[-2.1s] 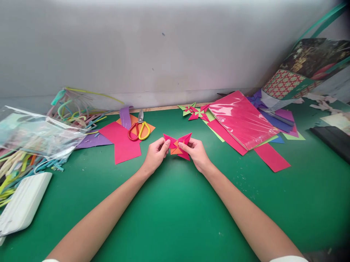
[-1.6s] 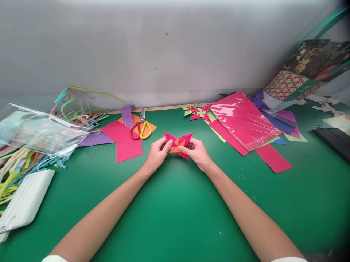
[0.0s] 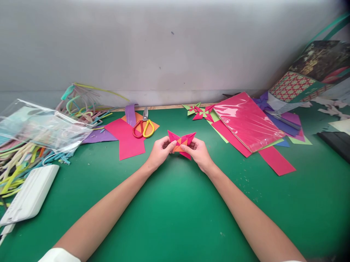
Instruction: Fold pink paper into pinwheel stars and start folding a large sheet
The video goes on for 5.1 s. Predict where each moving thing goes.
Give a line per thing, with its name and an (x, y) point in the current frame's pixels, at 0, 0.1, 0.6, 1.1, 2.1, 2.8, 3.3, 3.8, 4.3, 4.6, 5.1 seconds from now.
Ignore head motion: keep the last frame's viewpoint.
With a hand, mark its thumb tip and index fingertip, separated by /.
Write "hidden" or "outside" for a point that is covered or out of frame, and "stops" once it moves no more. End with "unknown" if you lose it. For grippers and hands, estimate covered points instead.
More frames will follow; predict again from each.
pink and orange paper pinwheel star: (180, 144) (180, 144) (193, 129) (195, 120) (191, 129) (193, 128) (196, 127) stops
pink square paper sheet: (132, 146) (132, 146) (132, 146) (132, 146) (123, 142) (128, 150) (166, 149) (164, 153) (176, 145) (184, 135) (180, 141)
left hand: (179, 141)/(176, 146) (179, 141)/(174, 147) (167, 134)/(172, 146) (174, 138)/(174, 148) (154, 147)/(149, 141) (159, 155)/(155, 146) (166, 162)/(172, 155) (166, 158)/(165, 143) (180, 150)/(180, 132) (158, 132)/(161, 126) (174, 139)/(168, 126)
right hand: (181, 146)/(181, 140) (180, 146)/(180, 141) (192, 135)/(192, 133) (193, 139)/(193, 126) (197, 137)/(193, 133) (190, 141)/(189, 133) (186, 145)/(180, 143) (188, 143)/(181, 143) (179, 147)/(181, 130) (194, 136)/(191, 132) (188, 140)/(186, 132)

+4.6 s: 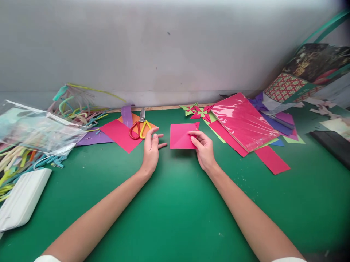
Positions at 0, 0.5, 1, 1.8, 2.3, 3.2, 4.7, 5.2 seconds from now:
pink square paper sheet: (182, 136) (177, 143) (182, 148) (180, 152) (177, 154) (177, 157) (174, 149) (174, 149)
left hand: (155, 133)/(159, 127) (171, 140)/(166, 127) (165, 141)/(165, 128) (178, 148)/(177, 150) (175, 148)/(177, 142) (177, 149)/(178, 150) (171, 142)/(171, 145) (173, 145)/(176, 141)
right hand: (192, 137)/(189, 133) (186, 141)/(184, 133) (189, 138)/(190, 133) (183, 145)/(178, 144) (180, 149)/(176, 142) (180, 149)/(178, 150) (183, 144)/(182, 143) (182, 143)/(184, 135)

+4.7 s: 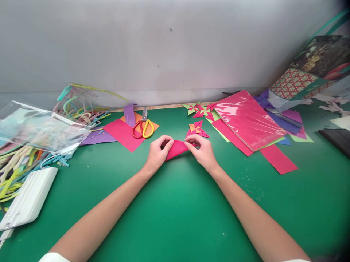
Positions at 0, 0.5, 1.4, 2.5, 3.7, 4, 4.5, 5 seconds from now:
right hand: (186, 143)/(185, 142) (184, 141)/(187, 134) (189, 138)/(189, 137) stops

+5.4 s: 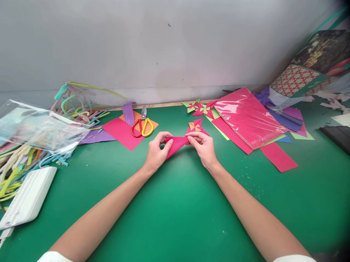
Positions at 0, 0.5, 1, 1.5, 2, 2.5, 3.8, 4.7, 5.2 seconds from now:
right hand: (188, 137)/(186, 135) (188, 137)/(186, 135) (187, 138)/(186, 135) (187, 137)/(186, 135) (186, 139)/(186, 136) (187, 138)/(186, 137) (186, 139)/(185, 137) (186, 138)/(184, 136) (202, 128)/(194, 129)

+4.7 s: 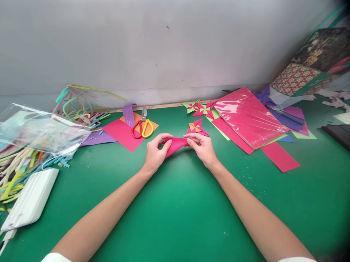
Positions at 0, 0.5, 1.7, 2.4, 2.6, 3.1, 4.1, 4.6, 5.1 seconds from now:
pink square paper sheet: (176, 145) (174, 143) (176, 146) (175, 151) (174, 152) (177, 148) (175, 149) (175, 143) (177, 137)
left hand: (172, 140)/(173, 138) (168, 138)/(169, 136) (172, 141)/(173, 136) (177, 142)/(177, 142) (178, 144)/(178, 146) (175, 141)/(176, 139) (174, 142)/(177, 142) (164, 128)/(167, 123) (189, 147)/(185, 145)
right hand: (186, 139)/(184, 137) (202, 129)/(194, 130) (183, 140)/(181, 144) (179, 144)/(178, 145) (180, 144)/(178, 146) (184, 141)/(183, 137) (182, 146)/(181, 145) (184, 142)/(183, 146) (186, 139)/(182, 142)

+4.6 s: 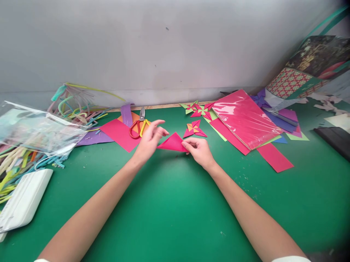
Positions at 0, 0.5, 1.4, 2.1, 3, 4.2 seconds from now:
pink square paper sheet: (173, 143) (175, 137) (176, 136) (176, 137) (179, 135) (175, 136)
left hand: (163, 129)/(165, 123) (187, 148)/(182, 145) (183, 145)/(181, 145) (175, 139)/(175, 143) (166, 134)/(166, 136) (164, 133)/(168, 145)
right hand: (181, 142)/(181, 146) (183, 140)/(180, 143) (186, 138)/(183, 141) (184, 139)/(183, 142) (187, 137)/(186, 139) (184, 139)/(182, 142)

